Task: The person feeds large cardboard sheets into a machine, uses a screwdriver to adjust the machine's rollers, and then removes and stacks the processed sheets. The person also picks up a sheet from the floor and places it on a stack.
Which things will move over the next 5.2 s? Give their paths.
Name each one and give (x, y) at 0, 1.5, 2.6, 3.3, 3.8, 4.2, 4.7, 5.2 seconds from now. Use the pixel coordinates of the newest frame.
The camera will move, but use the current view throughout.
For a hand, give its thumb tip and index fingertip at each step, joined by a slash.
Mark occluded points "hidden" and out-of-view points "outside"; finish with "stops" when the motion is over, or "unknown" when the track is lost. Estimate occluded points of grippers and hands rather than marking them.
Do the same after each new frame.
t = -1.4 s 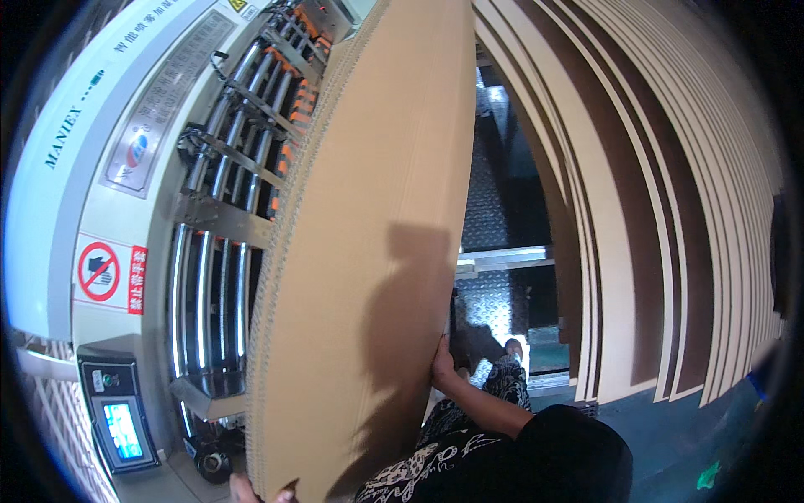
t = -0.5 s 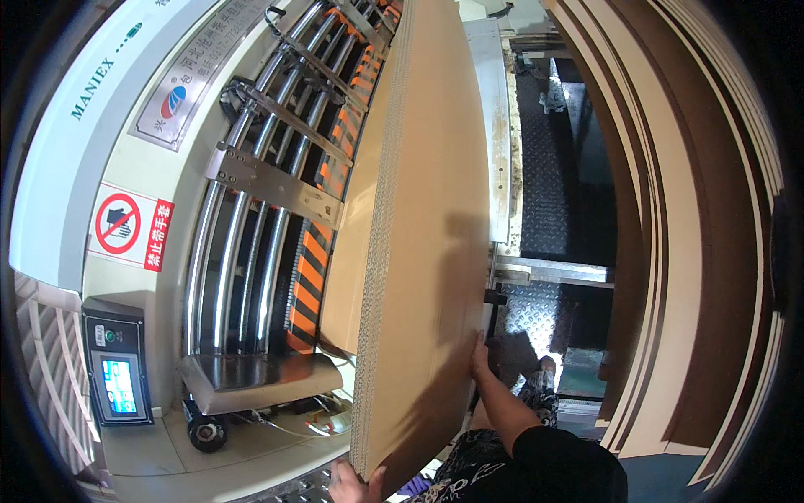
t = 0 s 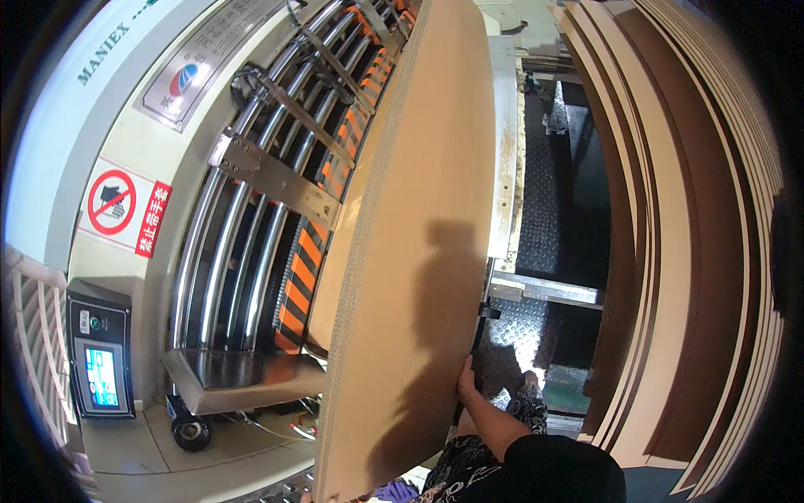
bundle of cardboard sheets: (415, 251) (342, 238) (366, 208) (358, 226) (362, 225) (358, 223) (367, 225) (380, 250)
left hand: (333, 498)/(325, 488) (337, 404)/(346, 399) (368, 398)/(383, 393) (351, 378)/(363, 373) (356, 376)/(370, 371) (363, 380)/(376, 377) (373, 374)/(384, 371) (416, 399)/(424, 404)
right hand: (469, 357)/(459, 361) (407, 305)/(418, 306) (421, 273)/(432, 269) (409, 267)/(419, 268) (414, 281)/(428, 283) (416, 286)/(426, 289) (419, 294)/(430, 299) (416, 317)/(429, 321)

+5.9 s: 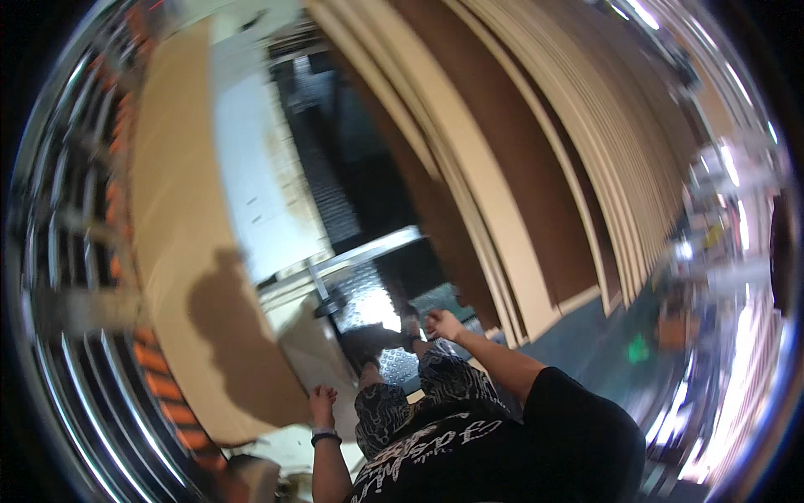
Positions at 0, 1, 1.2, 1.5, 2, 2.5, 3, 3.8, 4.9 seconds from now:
bundle of cardboard sheets: (471, 189) (478, 192) (474, 191) (470, 201) (425, 209) (399, 210) (309, 252) (244, 281) (259, 276)
left hand: (324, 385)/(326, 384) (501, 307)/(490, 305) (494, 300)/(487, 301) (449, 301)/(433, 300) (324, 368)/(313, 359) (342, 386)/(333, 372) outside (388, 498)/outside (371, 490)/(357, 485)
right hand: (425, 320)/(426, 324) (533, 328)/(526, 334) (517, 335)/(509, 342) (503, 354)/(494, 354) (523, 326)/(508, 329) (489, 308)/(477, 318) (410, 364)/(393, 374) (337, 358)/(322, 366) (349, 346)/(339, 359)

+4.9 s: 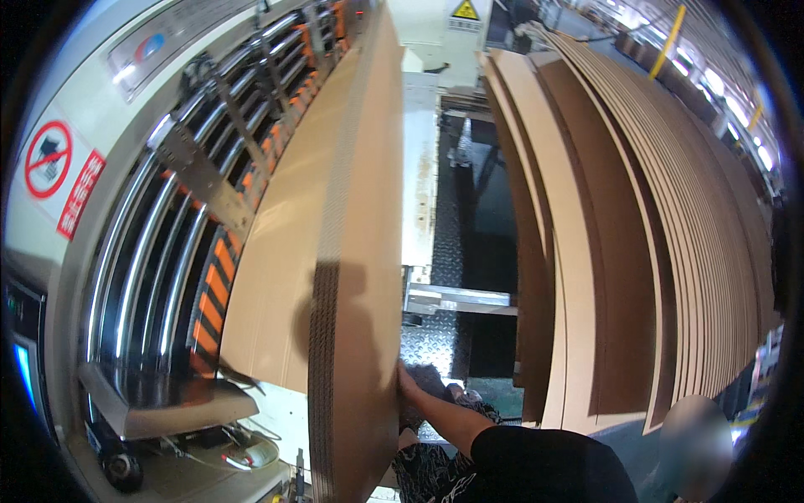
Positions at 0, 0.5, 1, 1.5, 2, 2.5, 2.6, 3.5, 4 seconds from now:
bundle of cardboard sheets: (362, 251) (325, 243) (336, 233) (289, 202) (315, 167) (326, 179) (402, 165) stops
fanned stack of cardboard sheets: (697, 220) (697, 220) (697, 220) (697, 220) (697, 220) (697, 220) (697, 220) (697, 220) (731, 267)
left hand: (330, 475)/(319, 467) (239, 453)/(250, 438) (246, 427)/(258, 415) (249, 382)/(262, 375) (261, 406)/(272, 405) (287, 391)/(294, 401) (295, 392)/(292, 405) (481, 367)/(476, 368) (594, 351)/(581, 354)
right hand: (397, 359)/(380, 369) (423, 384)/(422, 383) (426, 351)/(428, 359) (307, 306)/(308, 312) (308, 304)/(320, 306) (354, 316)/(362, 322) (401, 337)/(403, 344) (590, 433)/(585, 434) (636, 424)/(634, 414)

